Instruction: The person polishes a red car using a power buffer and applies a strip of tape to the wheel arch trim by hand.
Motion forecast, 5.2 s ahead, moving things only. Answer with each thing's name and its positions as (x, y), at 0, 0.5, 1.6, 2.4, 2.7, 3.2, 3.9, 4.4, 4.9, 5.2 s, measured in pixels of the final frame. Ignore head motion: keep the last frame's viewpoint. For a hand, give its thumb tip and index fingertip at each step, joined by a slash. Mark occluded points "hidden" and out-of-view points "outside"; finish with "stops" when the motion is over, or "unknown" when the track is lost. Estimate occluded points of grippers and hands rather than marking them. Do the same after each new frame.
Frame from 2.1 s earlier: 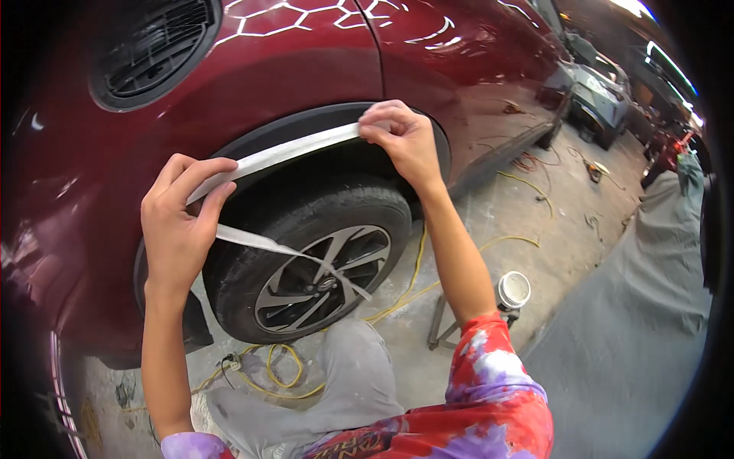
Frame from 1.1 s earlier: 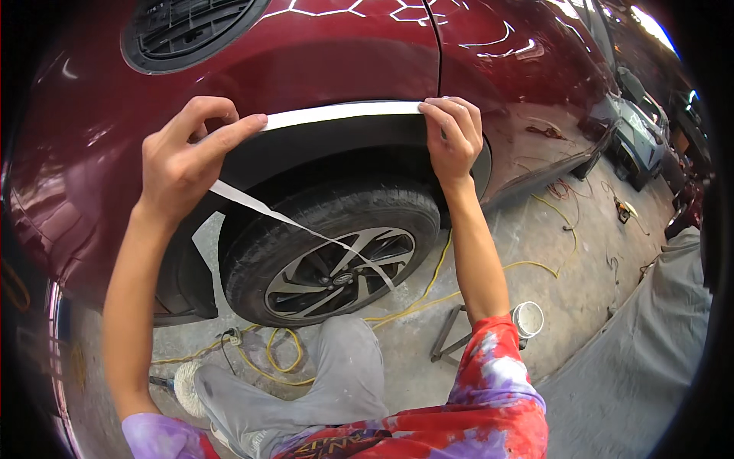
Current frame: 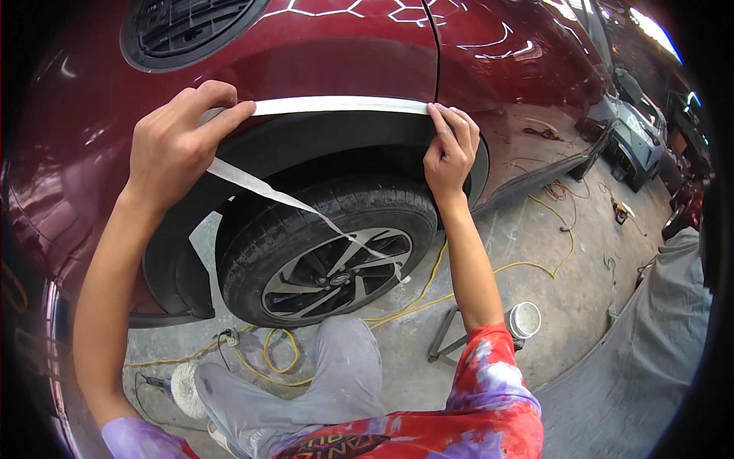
strip of white masking tape: (281, 106) (259, 137) (175, 341) (75, 258) (267, 271) (254, 347) (307, 125) (348, 114) (331, 72) (344, 111)
left hand: (215, 119)/(245, 102) (215, 131)/(234, 118) (93, 308)/(92, 296) (145, 365)/(138, 363) (158, 412)/(148, 408) (176, 367)/(168, 282) (312, 140)/(314, 114) (279, 126)/(305, 117) (270, 77)/(292, 61) (262, 117)/(294, 106)
right hand: (439, 132)/(428, 107) (436, 130)/(436, 105) (85, 229)/(83, 204) unknown

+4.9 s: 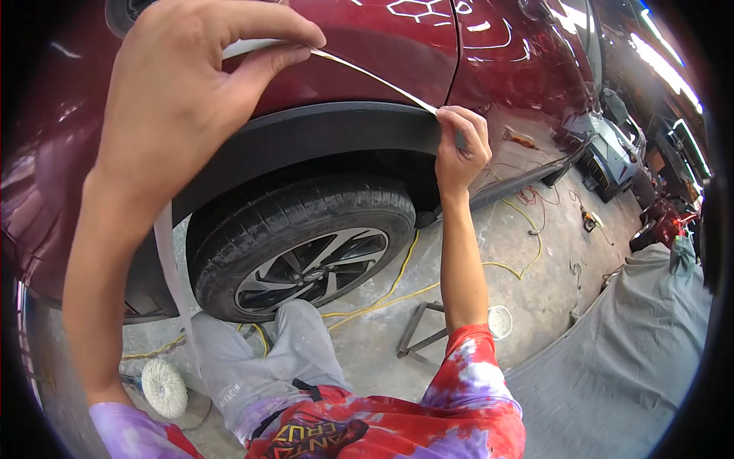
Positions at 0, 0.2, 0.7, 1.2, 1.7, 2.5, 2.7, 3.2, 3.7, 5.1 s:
strip of white masking tape: (344, 63) (351, 108) (340, 103) (334, 109) (319, 112) (325, 100) (325, 99) (320, 99) (316, 103) (303, 111)
left hand: (286, 61)/(317, 47) (267, 108)/(309, 100) (239, 108)/(280, 95) (236, 120)/(268, 106) (227, 128)/(258, 110) (224, 103)/(260, 91) (223, 102)/(259, 90) (223, 102)/(256, 91) (223, 113)/(259, 99) (223, 134)/(251, 116)
right hand: (442, 115)/(443, 112) (450, 118)/(450, 113) (450, 122)/(446, 115) (447, 129)/(444, 116) (438, 123)/(437, 112) (425, 134)/(431, 111) (419, 138)/(427, 111) (408, 135)/(422, 108) (388, 137)/(411, 106) (356, 141)/(364, 101)

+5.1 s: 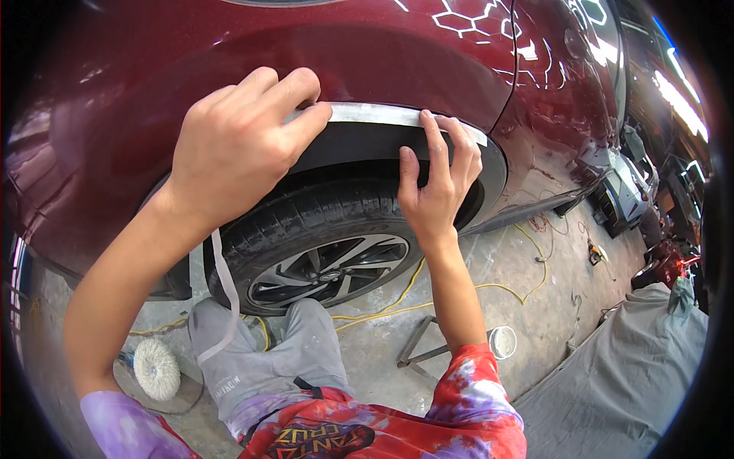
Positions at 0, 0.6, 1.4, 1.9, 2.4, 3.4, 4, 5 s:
strip of white masking tape: (365, 112) (349, 115) (288, 137) (233, 162) (199, 166) (193, 176) (181, 188) (173, 201)
left hand: (285, 120)/(318, 107) (282, 128)/(306, 113) (221, 198)/(243, 165) (158, 218)/(168, 202) (111, 209)/(115, 193) (133, 224)/(135, 204) (143, 228)/(142, 211) (152, 230)/(149, 213)
right hand: (404, 149)/(420, 114) (379, 146)/(393, 111) (332, 150)/(328, 117) (337, 146)/(335, 114) (346, 150)/(335, 114) (287, 166)/(271, 131) (239, 190)/(214, 161) (215, 213)/(181, 190)

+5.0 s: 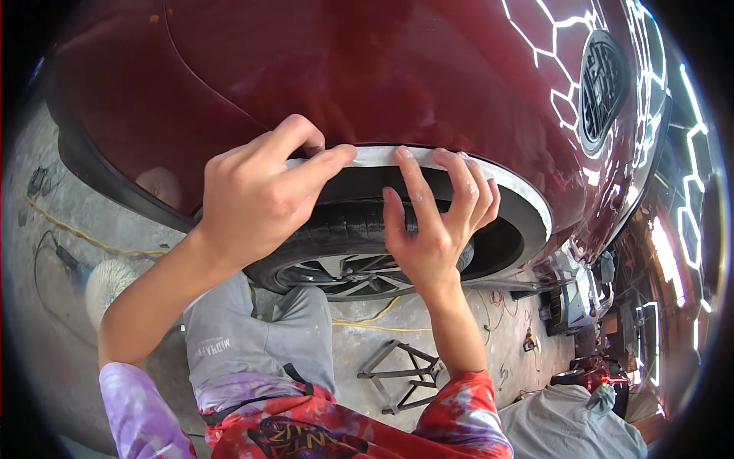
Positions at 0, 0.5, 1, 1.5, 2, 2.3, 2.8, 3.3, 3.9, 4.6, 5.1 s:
strip of white masking tape: (376, 156) (384, 156) (358, 158) (298, 167) (301, 165) (302, 168) (274, 177) (271, 177) (282, 172) (300, 169) (318, 165)
left hand: (313, 163)/(349, 150) (294, 181)/(332, 153) (258, 191)/(279, 163) (235, 193)/(251, 168) (220, 204)/(222, 189) (206, 198)/(200, 187) (193, 205)/(192, 205) (133, 229)/(126, 217) (131, 237)/(122, 230) (176, 208)/(173, 203) (194, 213)/(192, 208)
right hand: (394, 193)/(399, 156) (359, 196)/(356, 157) unknown

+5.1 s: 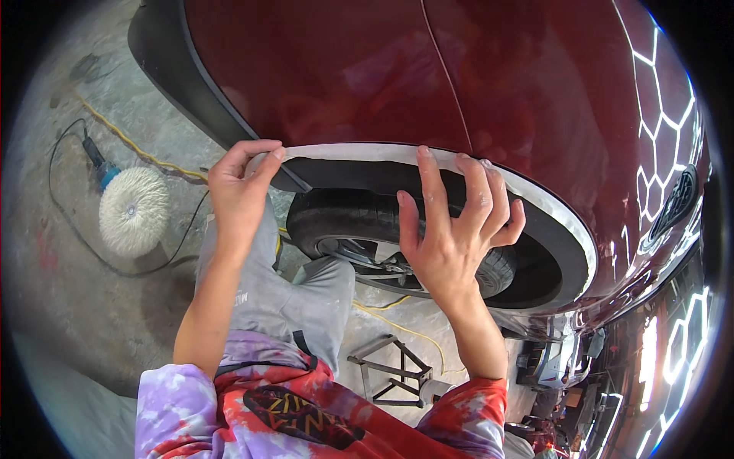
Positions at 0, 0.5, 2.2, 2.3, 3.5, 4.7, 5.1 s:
strip of white masking tape: (445, 160) (439, 157) (391, 149) (389, 148) stops
left hand: (278, 151)/(276, 144) (288, 150)/(285, 145) (265, 153)/(246, 146) (264, 153)/(246, 145) (256, 135)/(243, 105) (246, 144)/(231, 123) (237, 162)/(237, 155)
right hand: (409, 193)/(422, 155) (359, 187)/(354, 153) (316, 188)/(297, 157) (317, 187)/(296, 157) (296, 188)/(291, 156) (305, 198)/(295, 164) (306, 200)/(296, 165)

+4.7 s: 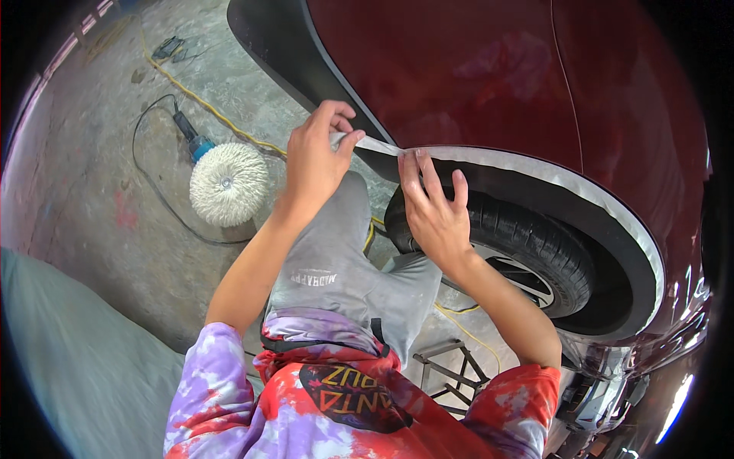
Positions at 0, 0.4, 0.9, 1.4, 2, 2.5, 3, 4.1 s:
strip of white masking tape: (493, 157) (493, 153) (484, 152) (479, 158) (464, 156) (472, 158) (458, 162) (481, 153)
left hand: (363, 133)/(349, 111) (350, 149)/(350, 142) (332, 164)/(327, 156) (335, 164)/(336, 144) (330, 156)/(330, 142) (355, 173)/(352, 164) (271, 134)/(268, 131) (239, 57)/(237, 54)
right hand: (415, 192)/(409, 158) (416, 194)/(411, 159) (414, 190)/(413, 167) (414, 196)/(411, 164) (416, 197)/(401, 161) (408, 197)/(389, 163) (408, 201)/(391, 168) (401, 199)/(393, 166)

